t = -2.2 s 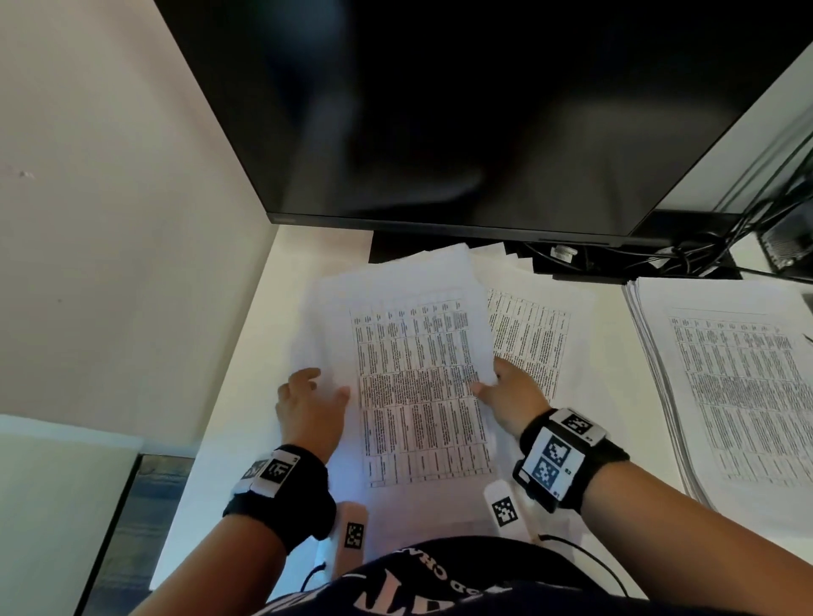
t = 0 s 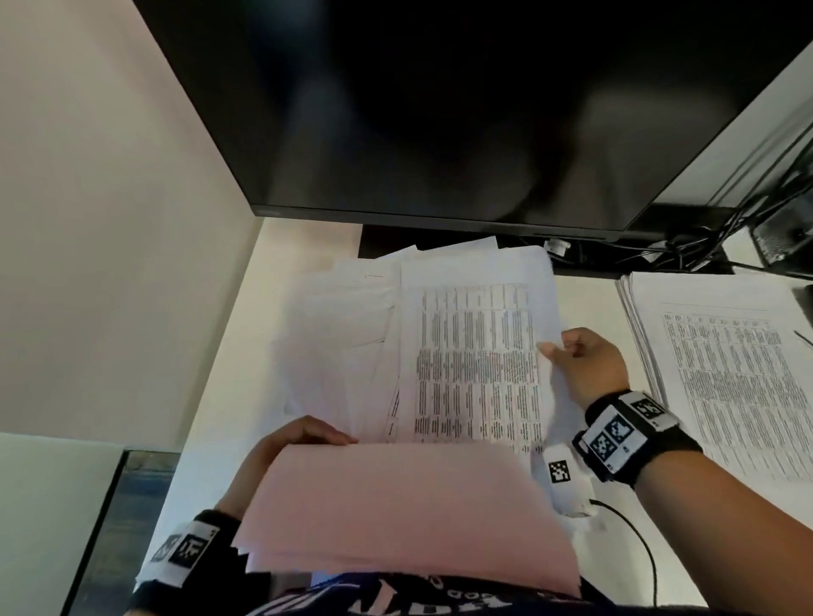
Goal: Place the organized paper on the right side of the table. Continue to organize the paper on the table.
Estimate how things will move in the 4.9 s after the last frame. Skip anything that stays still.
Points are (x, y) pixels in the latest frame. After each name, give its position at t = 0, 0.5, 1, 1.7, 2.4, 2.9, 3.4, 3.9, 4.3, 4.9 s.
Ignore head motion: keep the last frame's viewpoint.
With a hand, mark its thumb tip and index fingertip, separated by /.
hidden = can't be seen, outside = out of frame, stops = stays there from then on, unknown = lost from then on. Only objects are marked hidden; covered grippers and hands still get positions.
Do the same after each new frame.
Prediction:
bundle of printed sheets: (409, 489) (410, 488) (401, 427) (492, 262) (471, 294) (598, 373) (657, 378) (704, 383) (736, 386) (736, 386)
right hand: (543, 343)/(555, 346) (520, 356)/(545, 348) (537, 334)/(528, 327) (593, 286)/(596, 248) (586, 330)/(578, 318) (686, 384)/(675, 380) unknown

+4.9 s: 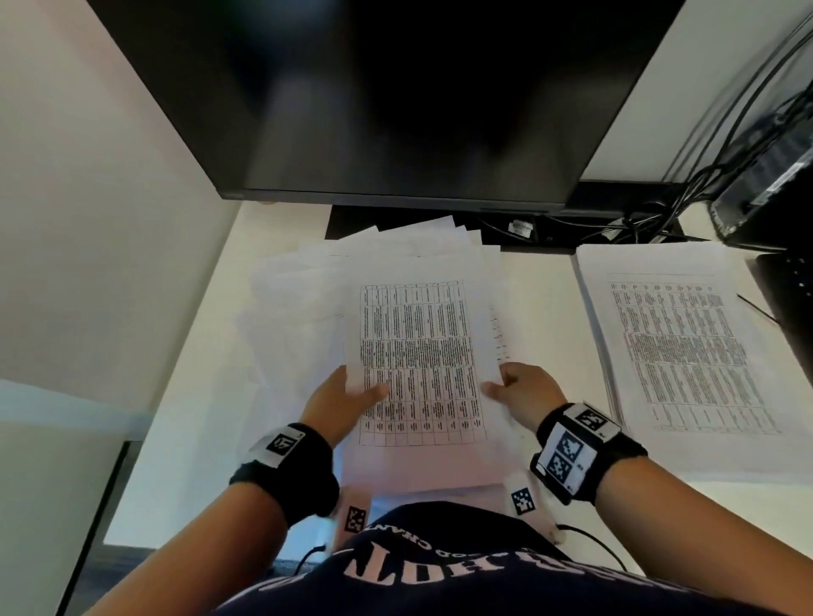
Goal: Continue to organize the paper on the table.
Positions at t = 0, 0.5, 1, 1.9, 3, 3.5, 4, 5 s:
bundle of printed sheets: (417, 359) (359, 348) (388, 395) (385, 408) (380, 398) (348, 369) (370, 303) (404, 234)
left hand: (388, 382)/(346, 366) (312, 321)/(319, 310) (354, 335)/(350, 324) (349, 356)/(347, 361) (328, 370)/(317, 299) (300, 327)/(300, 327) (310, 264)/(311, 268) (327, 268)/(325, 243)
right hand: (482, 380)/(509, 391) (503, 330)/(531, 315) (523, 310)/(530, 311) (503, 320)/(518, 313) (476, 321)/(492, 307) (490, 331)/(483, 322) (546, 259)/(506, 273) (484, 264)/(485, 249)

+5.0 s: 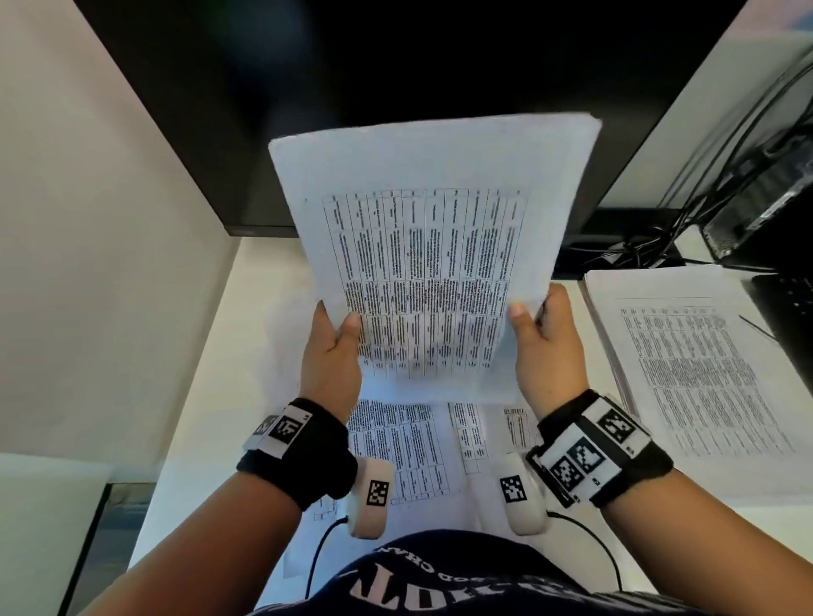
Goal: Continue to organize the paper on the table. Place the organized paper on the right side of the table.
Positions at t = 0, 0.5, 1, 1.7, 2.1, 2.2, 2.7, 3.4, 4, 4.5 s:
bundle of printed sheets: (429, 273) (522, 343) hidden hidden (691, 369) stops
bundle of printed sheets: (387, 445) (387, 445) (387, 445) (387, 445) (387, 445) (387, 445) (375, 419) (354, 413) (403, 420) (394, 429)
left hand: (354, 311)/(350, 285) (433, 372)/(438, 360) unknown
right hand: (516, 303)/(516, 289) (612, 360)/(604, 360) unknown

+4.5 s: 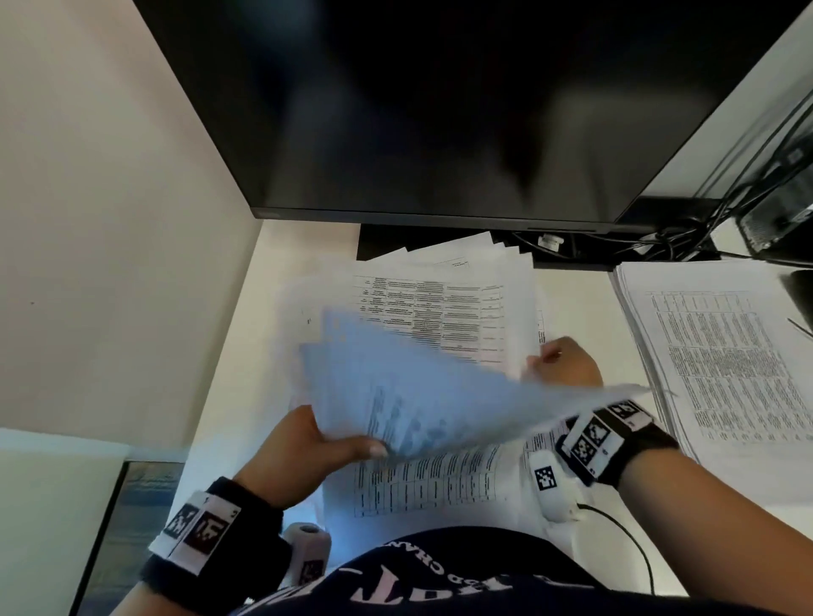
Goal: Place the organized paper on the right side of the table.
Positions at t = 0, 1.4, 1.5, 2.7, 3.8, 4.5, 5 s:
bundle of printed sheets: (426, 419) (360, 376) (354, 373) (413, 372) (488, 269) (561, 284) (661, 363)

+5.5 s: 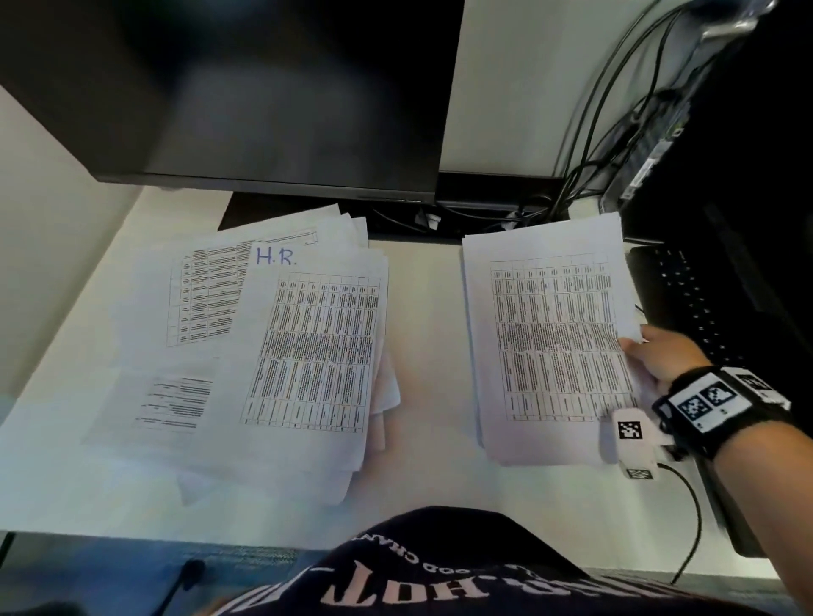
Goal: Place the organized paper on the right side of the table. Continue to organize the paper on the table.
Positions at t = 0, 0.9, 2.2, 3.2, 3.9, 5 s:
bundle of printed sheets: (483, 326) (538, 336) stops
bundle of sheets marked H.R.: (311, 349) (311, 349) (161, 375) (170, 376) (192, 406) (159, 388)

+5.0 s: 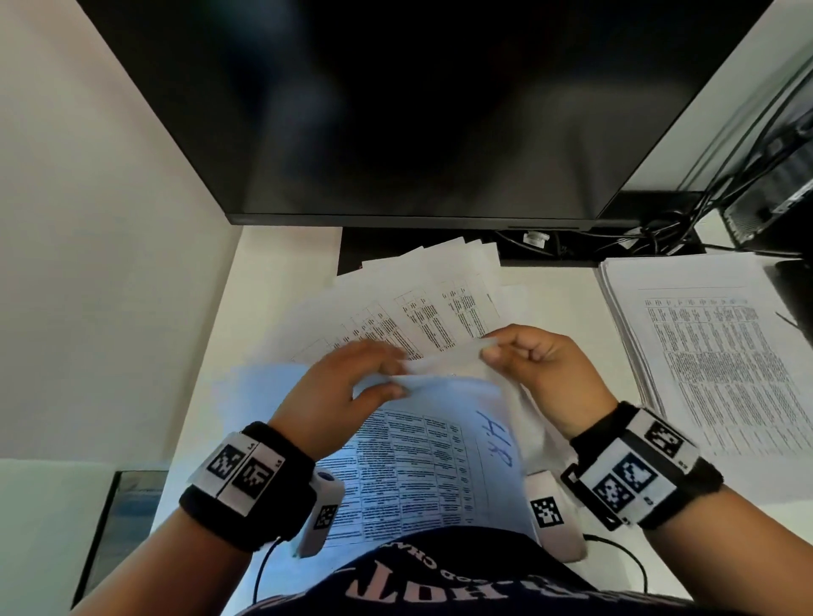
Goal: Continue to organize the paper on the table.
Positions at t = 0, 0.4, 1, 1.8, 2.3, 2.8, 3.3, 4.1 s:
bundle of sheets marked H.R.: (400, 470) (375, 490) (351, 489) (333, 482) (363, 333) (419, 389) (450, 226) (473, 270)
left hand: (409, 386)/(408, 390) (386, 427)/(392, 414) (329, 421)/(330, 430) (310, 404)/(305, 413) (231, 295)/(234, 293) (333, 354)/(321, 346) (320, 262)/(289, 206) (373, 292)/(355, 260)
right hand: (486, 349)/(475, 351) (476, 369)/(467, 356) (488, 344)/(473, 337) (445, 359)/(454, 353) (511, 365)/(501, 361) (505, 357)/(493, 347) (541, 302)/(556, 252) (532, 300)/(549, 272)

